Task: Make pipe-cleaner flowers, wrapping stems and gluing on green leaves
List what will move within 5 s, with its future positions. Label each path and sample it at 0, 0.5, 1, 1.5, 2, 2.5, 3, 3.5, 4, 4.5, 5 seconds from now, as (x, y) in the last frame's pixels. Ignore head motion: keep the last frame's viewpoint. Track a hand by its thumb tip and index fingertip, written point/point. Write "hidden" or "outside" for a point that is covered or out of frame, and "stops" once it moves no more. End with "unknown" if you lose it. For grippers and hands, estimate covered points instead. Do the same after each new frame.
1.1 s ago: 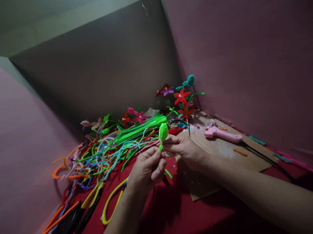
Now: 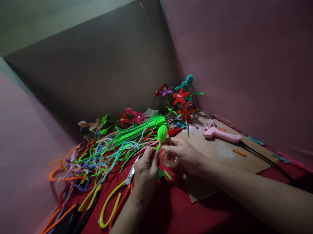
left hand: (161, 153)/(162, 156) (159, 151)/(160, 158) (162, 151)/(160, 158) (160, 152)/(162, 155) (161, 152)/(164, 158) (165, 154)/(165, 160) (162, 153)/(161, 158) (160, 158)/(162, 160) (164, 153)/(169, 160) (165, 154)/(166, 157) (161, 152)/(160, 158)

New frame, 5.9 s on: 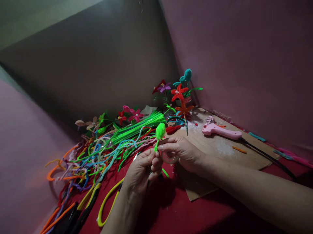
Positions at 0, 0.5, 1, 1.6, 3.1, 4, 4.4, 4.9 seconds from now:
left hand: (159, 154)/(158, 156) (159, 152)/(161, 157) (160, 149)/(162, 159) (160, 151)/(158, 158) (163, 154)/(163, 153) (158, 150)/(155, 156) (158, 152)/(159, 156) (159, 150)/(162, 157)

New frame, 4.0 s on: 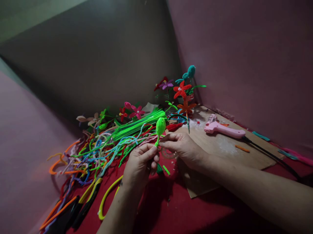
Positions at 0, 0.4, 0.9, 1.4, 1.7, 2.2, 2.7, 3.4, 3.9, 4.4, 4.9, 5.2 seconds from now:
green pipe-cleaner flower bud with stem: (160, 129) (161, 129) (164, 130) (164, 129) (163, 129) (165, 131) (159, 125) (155, 131) (154, 131) (154, 131) (155, 131) (158, 129)
roll of clear tape: (168, 151) (168, 151) (169, 151) (168, 150) (168, 153) (169, 151) hidden hidden (158, 156) stops
left hand: (159, 146)/(156, 152) (159, 149)/(160, 153) (161, 146)/(163, 154) (161, 147)/(161, 153) (158, 147)/(158, 154) (159, 148)/(158, 154) (154, 146)/(157, 154) (152, 151)/(155, 151) (150, 150)/(154, 155) (151, 148)/(151, 158) (151, 149)/(157, 157) (154, 148)/(156, 149)
right hand: (158, 144)/(157, 147) (158, 144)/(157, 145) (159, 145)/(161, 147) (158, 142)/(158, 144) (158, 144)/(159, 147) (158, 149)/(155, 148) (153, 145)/(156, 148) (148, 146)/(151, 149) (149, 150)/(150, 152) (149, 149)/(153, 152) (151, 147)/(152, 151) (153, 145)/(153, 146)

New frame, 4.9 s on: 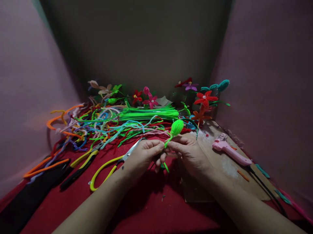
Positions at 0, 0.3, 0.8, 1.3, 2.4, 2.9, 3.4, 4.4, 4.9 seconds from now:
roll of clear tape: (173, 153) (171, 153) (169, 153) (164, 154) hidden hidden (167, 152) stops
left hand: (166, 144)/(168, 154) (168, 144)/(167, 146) (162, 146)/(164, 149) (162, 145)/(162, 149) (166, 145)/(164, 154) (168, 148)/(168, 145) (166, 144)/(166, 150) (168, 148)/(165, 149) (162, 145)/(164, 149)
right hand: (168, 143)/(168, 147) (169, 142)/(169, 142) (167, 144)/(166, 146) (167, 150)/(165, 145) (166, 147)/(167, 145) (168, 143)/(169, 143) (166, 145)/(167, 146) (167, 145)/(167, 144) (165, 146)/(164, 148)

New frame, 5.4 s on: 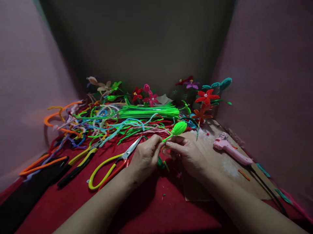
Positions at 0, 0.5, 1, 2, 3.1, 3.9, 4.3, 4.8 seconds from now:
left hand: (162, 144)/(163, 149) (168, 143)/(165, 151) (167, 141)/(167, 153) (165, 144)/(169, 147) (167, 142)/(167, 148) (165, 144)/(167, 147) (164, 146)/(166, 149) (163, 147)/(165, 151)

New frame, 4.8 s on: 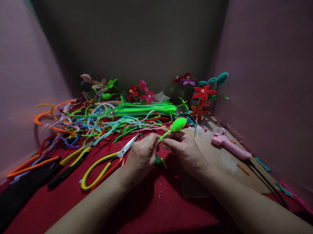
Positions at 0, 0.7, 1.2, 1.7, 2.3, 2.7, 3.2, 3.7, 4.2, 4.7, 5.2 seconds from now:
roll of clear tape: (166, 145) (170, 143) (172, 141) (167, 143) (167, 143) (167, 143) (166, 145) (165, 147) (167, 146) (168, 144) (170, 144)
left hand: (159, 143)/(161, 147) (165, 142)/(164, 151) (165, 142)/(163, 138) (161, 141)/(165, 141) (163, 139)/(160, 147) (160, 143)/(162, 142) (158, 142)/(161, 145) (158, 142)/(160, 146) (158, 141)/(161, 143) (162, 141)/(162, 147) (163, 141)/(161, 147)
right hand: (163, 141)/(164, 140) (164, 142)/(166, 142) (168, 137)/(170, 138) (166, 139)/(165, 138) (164, 140)/(163, 141) (164, 138)/(166, 140) (165, 138)/(164, 138) (162, 141)/(162, 146) (165, 138)/(164, 145) (164, 139)/(163, 142) (163, 139)/(167, 145)

